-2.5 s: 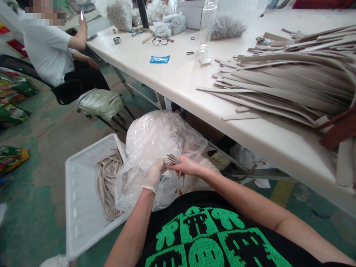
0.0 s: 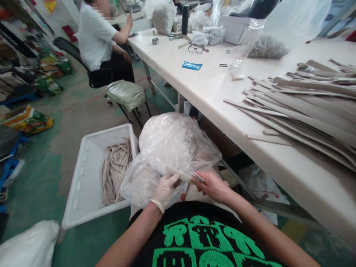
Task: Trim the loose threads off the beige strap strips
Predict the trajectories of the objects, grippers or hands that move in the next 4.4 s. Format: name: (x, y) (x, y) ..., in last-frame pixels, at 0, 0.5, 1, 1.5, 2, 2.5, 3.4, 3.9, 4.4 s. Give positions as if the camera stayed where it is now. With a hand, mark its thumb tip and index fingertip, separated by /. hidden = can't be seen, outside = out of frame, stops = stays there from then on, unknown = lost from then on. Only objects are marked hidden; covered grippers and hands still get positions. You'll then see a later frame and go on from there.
bunch of beige strap strips: (198, 177) (179, 171) (172, 179) (167, 179) (170, 180) (175, 179) (186, 194) (190, 172) (211, 166)
beige strap strip: (182, 176) (150, 170) (138, 185) (136, 181) (144, 180) (150, 180) (160, 184) (162, 188) (158, 215)
right hand: (191, 178)/(198, 188) (168, 176)/(176, 185) (165, 185)/(172, 189) (159, 185)/(169, 190) (159, 185)/(171, 191) (163, 183)/(175, 191) (175, 195)/(168, 188) (176, 179)/(176, 182) (196, 175)/(188, 178)

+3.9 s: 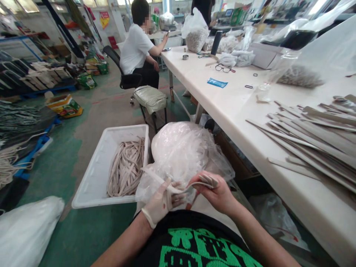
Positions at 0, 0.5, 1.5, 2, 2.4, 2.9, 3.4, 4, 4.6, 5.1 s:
bunch of beige strap strips: (208, 181) (232, 179) (222, 172) (287, 150) (225, 157) (222, 172) (214, 187) (214, 187) (216, 186) (218, 184)
beige strap strip: (177, 190) (171, 213) (202, 173) (198, 187) (133, 183) (71, 131) hidden hidden hidden hidden
left hand: (169, 178)/(179, 183) (159, 164)/(163, 160) (208, 183)/(208, 183) unknown
right hand: (194, 184)/(192, 187) (216, 184)/(206, 186) (209, 171)/(206, 175) (254, 147)/(247, 149) (208, 158)/(206, 160) (209, 171)/(207, 173) (207, 186)/(205, 189) (210, 185)/(206, 188) (212, 184)/(208, 187) (211, 181)/(208, 187)

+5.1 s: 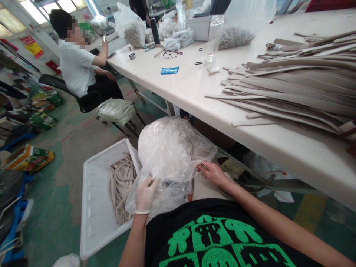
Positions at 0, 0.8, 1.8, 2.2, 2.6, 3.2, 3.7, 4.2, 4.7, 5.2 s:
bunch of beige strap strips: (204, 165) (186, 157) (181, 164) (176, 153) (172, 136) (176, 140) (186, 176) (185, 175) (211, 186) (198, 185)
beige strap strip: hidden hidden hidden hidden hidden hidden (177, 176) (180, 183) (191, 180) (182, 180)
left hand: (158, 179)/(158, 183) (164, 178)/(166, 180) (177, 184)/(180, 180) (180, 186)/(182, 186) (185, 187)/(184, 190) (186, 187)/(189, 191) (178, 178)/(179, 175) (184, 181)/(184, 179) (167, 174)/(169, 174) (178, 178)/(178, 178)
right hand: (198, 166)/(198, 172) (181, 164)/(183, 167) (174, 171)/(179, 177) (170, 162)/(174, 163) (165, 144)/(169, 146) (167, 149)/(170, 149) (181, 192)/(185, 190) (177, 192)/(182, 190) (202, 186)/(208, 196) (198, 189)/(196, 193)

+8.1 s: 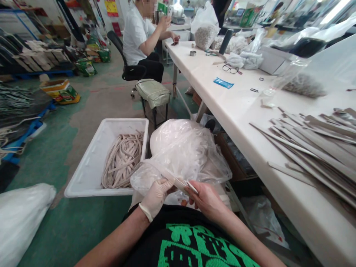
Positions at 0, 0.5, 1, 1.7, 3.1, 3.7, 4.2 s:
bunch of beige strap strips: (192, 188) (199, 184) (191, 195) (226, 185) (257, 165) (226, 172) (214, 189)
beige strap strip: (175, 181) (177, 183) (167, 182) (164, 216) (173, 186) (27, 147) (120, 149)
left hand: (175, 179)/(179, 180) (176, 179)/(183, 182) (179, 190)/(187, 199) (159, 156)/(164, 151) (162, 180)/(169, 183) (19, 131)/outside (119, 142)/(118, 135)
right hand: (185, 187)/(188, 199) (190, 183)/(187, 192) (185, 196)/(178, 195) (213, 191)/(203, 193) (232, 161)/(225, 161) (212, 170)/(207, 172) (206, 184)/(200, 189)

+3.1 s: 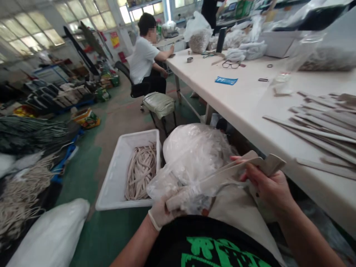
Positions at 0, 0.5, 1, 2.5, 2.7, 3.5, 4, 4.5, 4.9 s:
bunch of beige strap strips: (272, 165) (241, 175) (233, 195) (219, 189) (216, 184) (217, 184) (222, 182) (221, 184) (215, 194)
beige strap strip: (186, 195) (64, 173) (135, 163) hidden hidden hidden hidden hidden hidden
left hand: (175, 189)/(183, 192) (58, 161)/(31, 144) (133, 156)/(131, 150) (201, 192)/(201, 193) (207, 200)/(206, 202) (209, 202)/(212, 196) (213, 197)/(209, 184) (212, 199)/(212, 200) (208, 185)/(207, 183)
right hand: (243, 163)/(236, 163) (225, 175)/(221, 176) (222, 190)/(219, 196) (210, 190)/(205, 198) (204, 187)/(203, 193) (209, 184)/(206, 193) (209, 186)/(212, 190) (210, 188)/(212, 191) (207, 205)/(209, 206)

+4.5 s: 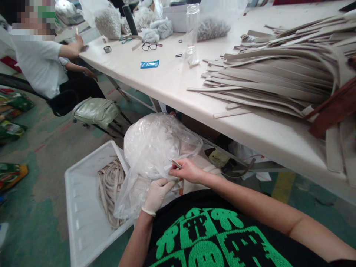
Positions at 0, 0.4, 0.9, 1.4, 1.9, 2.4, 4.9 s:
bunch of beige strap strips: (177, 164) (175, 176) (176, 171) (188, 179) (184, 179) (183, 180) (155, 188)
beige strap strip: hidden (168, 172) (167, 179) (172, 177) (170, 177) (162, 175) (135, 197)
left hand: (175, 181)/(176, 181) (165, 173)/(165, 170) (168, 177)/(167, 175) (155, 169)/(156, 170) (162, 172)/(163, 171) (167, 177)/(170, 177) (119, 199)/(124, 191)
right hand: (169, 173)/(173, 174) (171, 191)/(174, 190) (168, 183)/(169, 184) (185, 181)/(191, 190) (181, 182)/(186, 190) (178, 182)/(183, 192) (148, 192)/(160, 199)

